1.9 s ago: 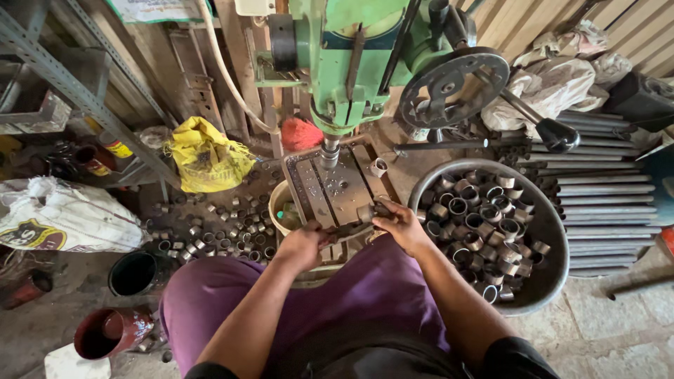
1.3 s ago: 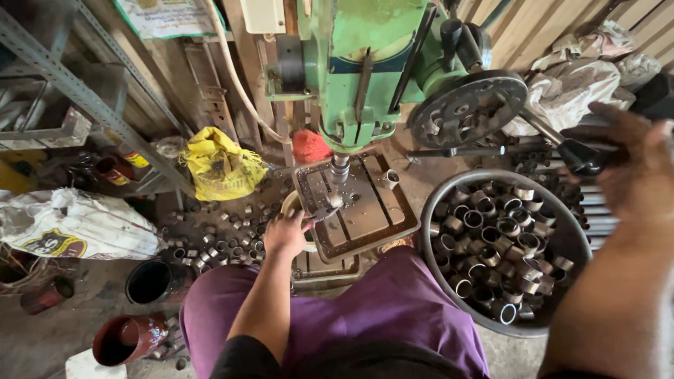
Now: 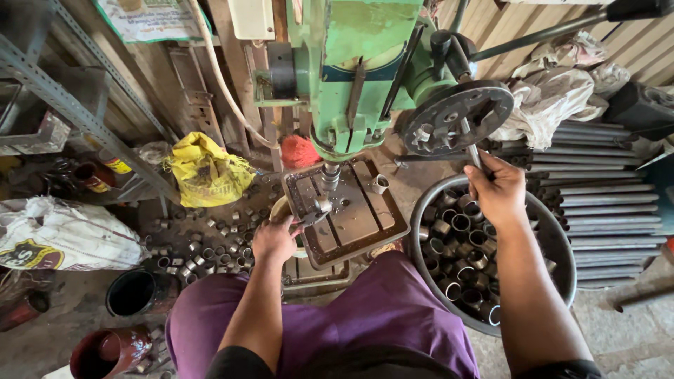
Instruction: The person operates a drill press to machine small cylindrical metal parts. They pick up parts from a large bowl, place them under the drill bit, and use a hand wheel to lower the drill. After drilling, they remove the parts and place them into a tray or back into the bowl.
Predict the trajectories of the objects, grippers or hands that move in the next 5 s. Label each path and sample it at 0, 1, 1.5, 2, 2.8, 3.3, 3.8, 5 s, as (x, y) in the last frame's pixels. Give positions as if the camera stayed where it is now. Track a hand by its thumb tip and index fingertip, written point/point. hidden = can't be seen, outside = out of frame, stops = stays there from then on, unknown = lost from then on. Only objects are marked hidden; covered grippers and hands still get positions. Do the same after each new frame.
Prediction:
black hand wheel with feed levers: (457, 118) (463, 117) (464, 116) (467, 116) (472, 125) (461, 125) (464, 124) (457, 115)
right hand: (467, 168)/(468, 148) (464, 167)/(467, 153) (460, 167)/(463, 153) (458, 166)/(457, 153) (463, 30)/(454, 10) (503, 134)/(491, 138) (470, 157)/(475, 126) (454, 152)/(457, 157)

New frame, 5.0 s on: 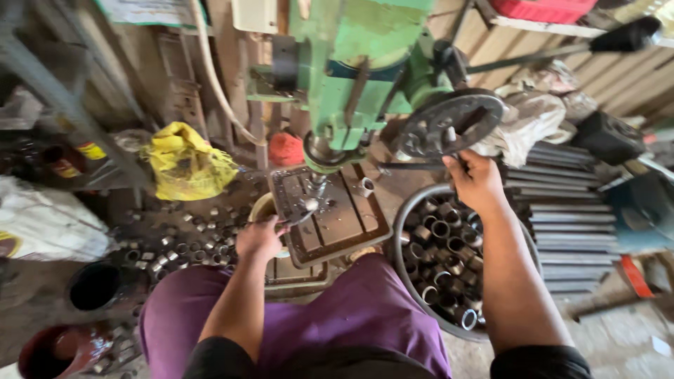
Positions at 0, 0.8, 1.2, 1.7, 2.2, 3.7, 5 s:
pliers with red handles: (295, 220) (298, 220) (296, 222) (275, 229) (218, 233) (349, 251) (296, 222)
short steel ring: (311, 204) (314, 205) (311, 205) (293, 212) hidden hidden hidden
short steel ring: hidden hidden hidden hidden hidden (378, 249) (312, 209)
left hand: (282, 229)/(278, 221) (282, 240)/(288, 232) (279, 242)/(277, 221) (267, 255)/(278, 243) (222, 256)/(215, 249) (319, 268)/(327, 265) (289, 230)/(282, 224)
right hand: (445, 160)/(448, 165) (516, 156)/(595, 127) (509, 168)/(564, 136) (515, 201)/(543, 177) (502, 216)/(515, 206) (378, 248)/(373, 218) (547, 144)/(539, 131)

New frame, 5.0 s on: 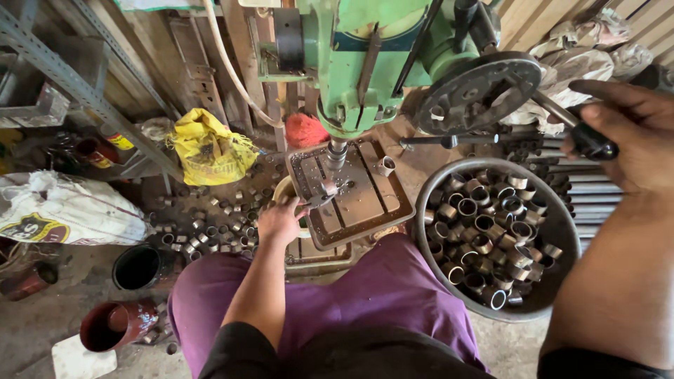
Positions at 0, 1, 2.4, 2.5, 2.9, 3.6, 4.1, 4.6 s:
right hand: (590, 107)/(580, 93) (488, 153)/(488, 136) (478, 147)/(486, 139) (479, 147)/(486, 139) (477, 146)/(486, 139) (471, 145)/(481, 136) (528, 77)/(493, 76) (510, 42)/outside

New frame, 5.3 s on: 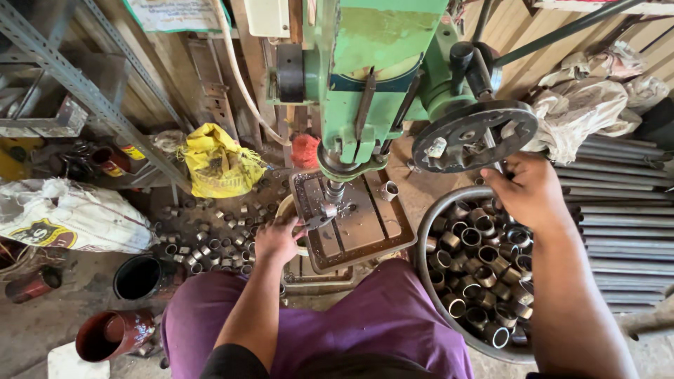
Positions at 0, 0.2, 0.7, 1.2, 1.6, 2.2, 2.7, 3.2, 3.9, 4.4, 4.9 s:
pliers with red handles: (313, 222) (313, 222) (315, 221) (315, 222) (301, 233) (233, 238) (237, 251) (279, 226) (374, 253) (369, 254) (334, 235)
short steel ring: hidden hidden hidden hidden hidden hidden hidden (524, 256) (413, 237) (394, 241) (353, 221)
left hand: (305, 232)/(298, 225) (304, 232)/(297, 224) (305, 231)/(299, 224) (307, 234)/(298, 225) (290, 258)/(290, 245) (236, 261)/(231, 253) (244, 265)/(236, 250) (269, 260)/(268, 250) (346, 266)/(359, 255) (335, 268)/(350, 258) (319, 252)/(311, 235)
right hand: (484, 173)/(490, 176) (482, 171)/(482, 163) (469, 172)/(473, 172) (550, 197)/(647, 175) (554, 217)/(606, 194) (532, 226)/(558, 212) (502, 260)/(521, 244) (511, 255)/(530, 244) (423, 231)/(413, 225) (392, 245)/(394, 226) (474, 206)/(456, 205)

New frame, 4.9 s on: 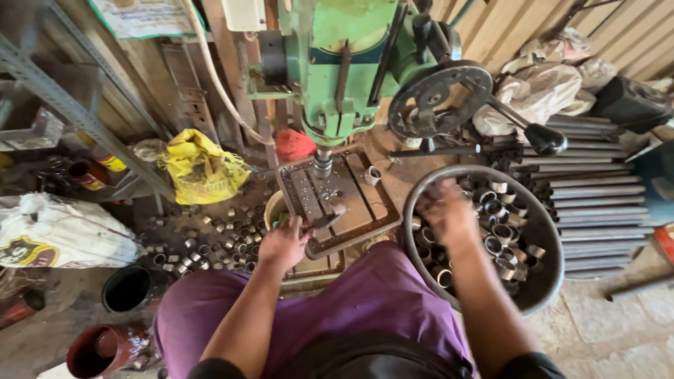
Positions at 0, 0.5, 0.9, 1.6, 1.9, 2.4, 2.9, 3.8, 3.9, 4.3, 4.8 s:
pliers with red handles: (319, 222) (303, 211) stops
black hand wheel with feed levers: (439, 99) (442, 104) (442, 106) (445, 108) (446, 108) (442, 108) (439, 107) (428, 104) (428, 103) (426, 105) (433, 114)
short steel ring: (337, 207) (319, 197) stops
left hand: (305, 239)/(297, 224) (293, 222)/(284, 213) (293, 222)/(284, 216) (293, 220)/(283, 214) (293, 220)/(283, 215) (293, 222)/(283, 214) stops
right hand: (447, 181)/(431, 183) (514, 125)/(511, 112) (474, 150)/(470, 129) (473, 148)/(468, 150) (467, 152)/(467, 140) (458, 151)/(455, 142) (453, 151)/(456, 137) (447, 147)/(449, 135) (446, 147)/(448, 134) (442, 148)/(440, 140) (506, 28)/(460, 21)

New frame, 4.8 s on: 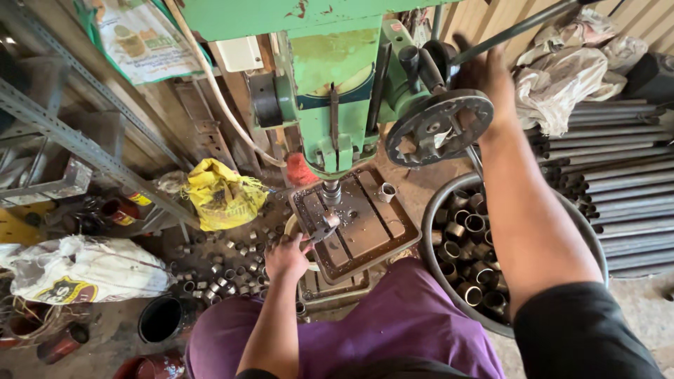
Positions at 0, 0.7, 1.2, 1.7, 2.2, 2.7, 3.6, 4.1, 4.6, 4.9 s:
pliers with red handles: (319, 234) (319, 233) (319, 234) (318, 233) (320, 235) (319, 237) (269, 256) (248, 260) (322, 255) (368, 260)
short steel ring: hidden hidden hidden hidden hidden hidden hidden (521, 242) (425, 243) (402, 252)
left hand: (310, 244)/(301, 236) (311, 243)/(302, 236) (310, 244)/(301, 235) (310, 245)/(301, 238) (306, 246)/(303, 238) (310, 250)/(301, 241) (265, 282)/(256, 270) (251, 271)/(236, 263) (303, 277)/(310, 267) (344, 274)/(345, 268)
right hand: (503, 40)/(454, 37) (523, 31)/(500, 60) (503, 166)/(499, 157) (470, 159)/(471, 135) (453, 158)/(457, 148) (552, 164)/(626, 113) (511, 255)/(526, 244) (524, 234)/(540, 230) (437, 224)/(414, 217) (406, 228)/(387, 236)

